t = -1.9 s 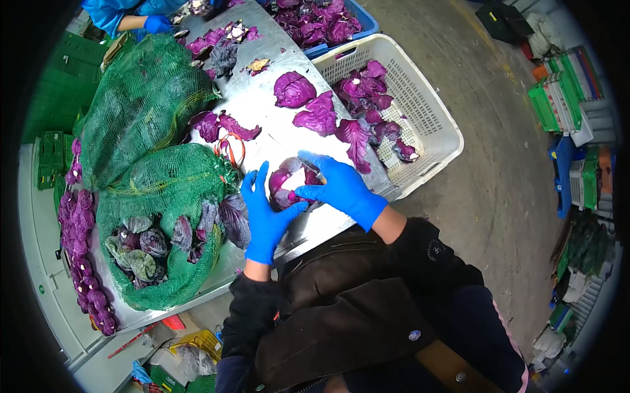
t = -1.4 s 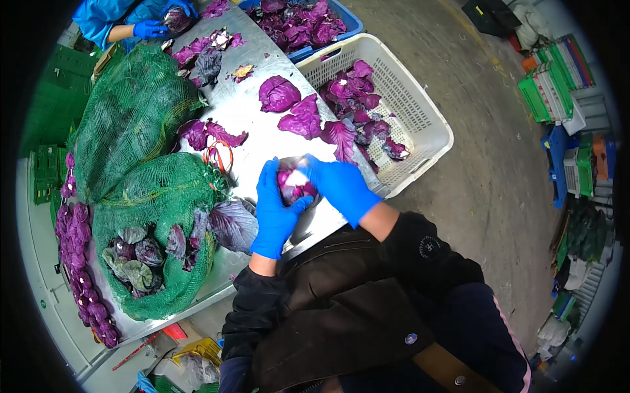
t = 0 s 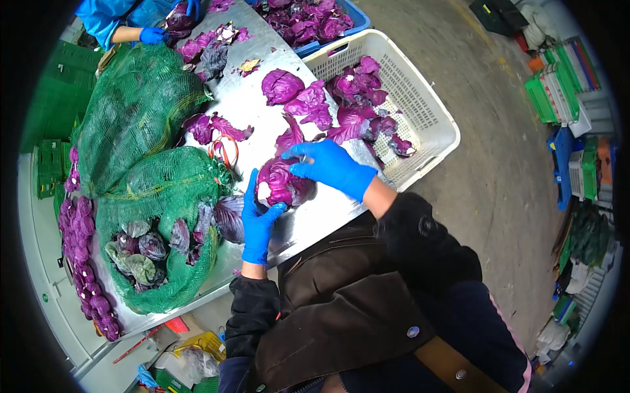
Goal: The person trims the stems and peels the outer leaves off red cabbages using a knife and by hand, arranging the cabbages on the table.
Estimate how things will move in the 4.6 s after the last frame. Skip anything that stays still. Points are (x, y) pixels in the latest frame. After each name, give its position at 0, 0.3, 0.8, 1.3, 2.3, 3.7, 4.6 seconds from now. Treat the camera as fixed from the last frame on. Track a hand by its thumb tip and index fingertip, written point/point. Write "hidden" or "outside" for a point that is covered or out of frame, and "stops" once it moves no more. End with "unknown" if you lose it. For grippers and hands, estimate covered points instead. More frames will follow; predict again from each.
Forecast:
knife: (300, 159) (315, 149) (340, 150) (318, 154) (289, 160) (331, 124) (323, 150)
red cabbage: (283, 183) (286, 179) (281, 180) (287, 184) (293, 172) (286, 189) (297, 185)
left hand: (287, 208)/(257, 173) (285, 201)/(258, 169) (279, 200)/(254, 173) (279, 198)/(261, 166) (310, 183)/(273, 155) (293, 209)/(259, 175) (304, 206)/(281, 165)
right hand: (291, 171)/(290, 143) (309, 160)/(306, 151) (329, 156)/(331, 141) (310, 170)/(310, 143) (306, 177)/(309, 138) (345, 148)/(345, 135) (309, 164)/(301, 139)

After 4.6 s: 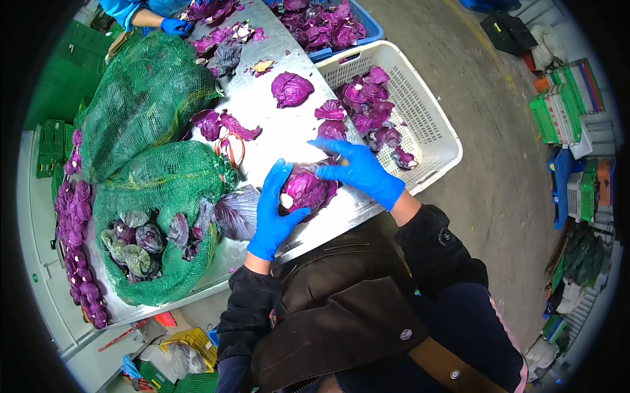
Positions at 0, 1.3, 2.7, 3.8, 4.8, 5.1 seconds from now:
knife: (333, 157) (290, 163) (207, 158) (288, 163) (336, 136) (349, 130)
red cabbage: (303, 190) (296, 185) (235, 208) (116, 305) hidden hidden
large grey-purple cabbage leaf: (237, 213) (237, 213) (237, 213) (237, 213) (312, 149) (364, 132)
left hand: (308, 210)/(290, 169) (311, 206)/(274, 167) (202, 208)/(225, 183) (114, 314)/(114, 300) (151, 246)/(142, 223) (150, 257)/(124, 227)
right hand: (318, 169)/(312, 144) (308, 182)/(311, 168) (225, 180)/(224, 165) (282, 184)/(283, 174) (301, 161)/(305, 167) (337, 141)/(339, 140)

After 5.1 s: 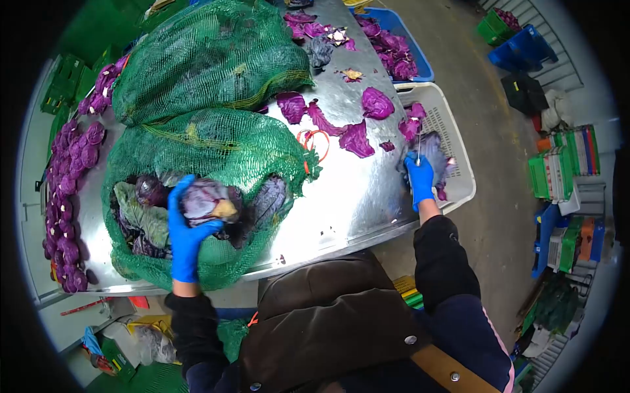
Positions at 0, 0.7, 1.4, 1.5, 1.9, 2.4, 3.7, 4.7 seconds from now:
knife: (418, 152) (369, 191) (367, 184) (362, 175) (375, 186) hidden hidden (292, 204)
small red cabbage: (210, 202) (348, 182) (348, 179) (347, 180) (363, 188) (355, 204) (415, 173) hidden
left hand: (221, 223)/(187, 179) (364, 187)/(333, 161) (364, 177)/(332, 156) (363, 180)/(329, 160) (371, 205)/(355, 164) (360, 218)/(352, 177) (398, 203)/(384, 163) (177, 245)/(173, 239)
right hand: (407, 158)/(407, 159) (368, 202)/(371, 199) (367, 193)/(369, 192) (366, 191)/(367, 189) (378, 201)/(381, 174) (396, 172)/(399, 159) (424, 159)/(425, 158) (287, 214)/(283, 202)

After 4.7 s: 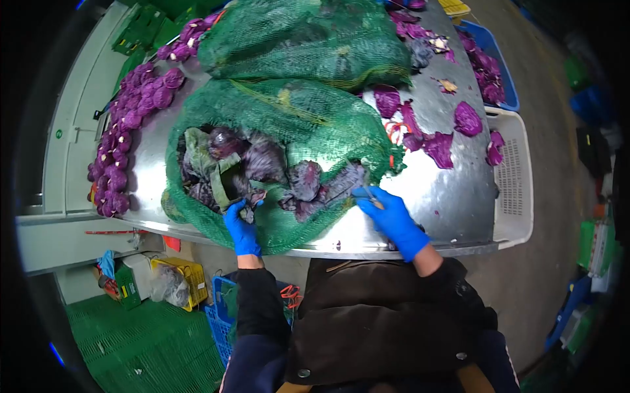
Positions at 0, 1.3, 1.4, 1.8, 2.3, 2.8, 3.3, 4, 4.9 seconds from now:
knife: (370, 195) (449, 183) (461, 204) (525, 210) (421, 190) (388, 196) (460, 197) (450, 191) (449, 207)
blemished red cabbage: (264, 159) (390, 192) (408, 197) (528, 201) hidden hidden hidden hidden hidden
red cabbage: hidden hidden hidden (202, 199) (202, 199) (202, 196) (208, 202) (218, 196) (438, 198)
open green mesh sack: (276, 165) (293, 165) (293, 165) (293, 165) (261, 164) (276, 159) stops
large green cabbage leaf: (212, 169) (212, 169) (212, 169) (212, 169) (212, 169) (390, 154) (447, 138) (454, 136) (475, 145)
left hand: (238, 202)/(235, 195) (375, 169)/(386, 169) (403, 173)/(412, 176) (419, 177)/(419, 167) (188, 225)/(191, 224) (215, 205)/(185, 189) (189, 195)/(188, 198) (218, 194)/(200, 189) (429, 219)/(445, 176)
right hand: (362, 203)/(361, 191) (434, 200)/(441, 180) (453, 203)/(460, 186) (507, 208)/(509, 197) (409, 210)/(406, 201) (386, 210)/(381, 208) (452, 199)/(445, 197) (445, 182)/(438, 183) (446, 219)/(448, 220)

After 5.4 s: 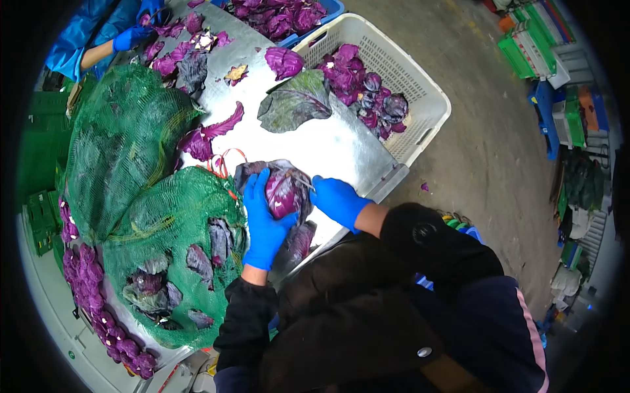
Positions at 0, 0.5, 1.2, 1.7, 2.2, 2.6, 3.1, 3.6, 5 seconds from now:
knife: (303, 181) (299, 175) (344, 138) (295, 191) (298, 184) (291, 173) (288, 189) (293, 209) (306, 160)
red cabbage: (283, 193) (286, 199) (278, 219) (279, 211) (281, 205) (286, 222) (286, 215) (286, 225) (275, 222)
large green cabbage leaf: (295, 101) (295, 101) (309, 87) hidden hidden hidden hidden hidden hidden
left hand: (294, 216)/(268, 173) (298, 217)/(265, 179) (284, 222)/(250, 196) (303, 220)/(255, 196) (300, 217)/(257, 196) (297, 242)/(256, 205) (308, 227)/(261, 199) (308, 241)/(261, 207) (295, 229)/(244, 205)
right hand: (313, 194)/(318, 190) (312, 190)/(310, 181) (336, 150)/(337, 135) (285, 198)/(287, 183) (293, 184)/(300, 177) (277, 194)/(274, 162) (282, 197)/(283, 184) (292, 223)/(285, 195) (305, 179)/(311, 167)

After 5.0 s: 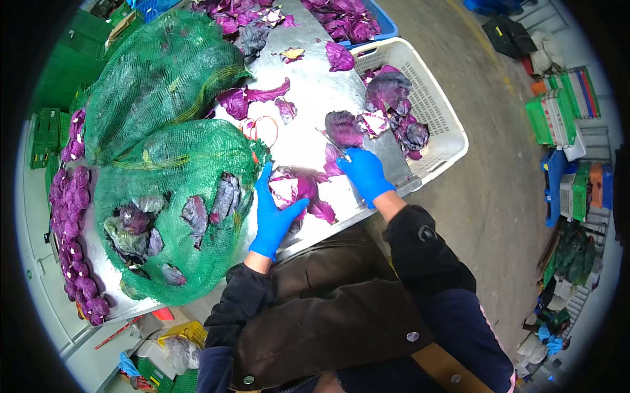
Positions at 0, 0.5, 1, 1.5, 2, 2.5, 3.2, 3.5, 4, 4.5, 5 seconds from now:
knife: (335, 146) (294, 136) (308, 157) (312, 165) (316, 159) (346, 142) (327, 176) (332, 166) (340, 159) (329, 153) (318, 162)
red cabbage: (292, 190) (301, 194) (301, 182) (310, 174) (316, 178) (301, 188) (302, 188) (309, 188) (303, 187) (306, 180) (312, 175)
left hand: (309, 201)/(268, 165) (310, 216)/(279, 168) (291, 201)/(274, 161) (325, 194)/(290, 153) (327, 202)/(293, 156) (313, 206)/(276, 168) (312, 201)/(276, 164) (321, 205)/(284, 165) (308, 204)/(286, 160) (321, 193)/(285, 157) (323, 189)/(286, 154)
right hand: (329, 162)/(336, 155) (304, 154)/(310, 146) (304, 167)/(307, 148) (318, 167)/(320, 148) (319, 162)/(321, 150) (332, 154)/(347, 123) (320, 182)/(329, 155) (319, 168)/(324, 163) (327, 171)/(330, 147) (330, 161)/(336, 152) (321, 177)/(322, 149)

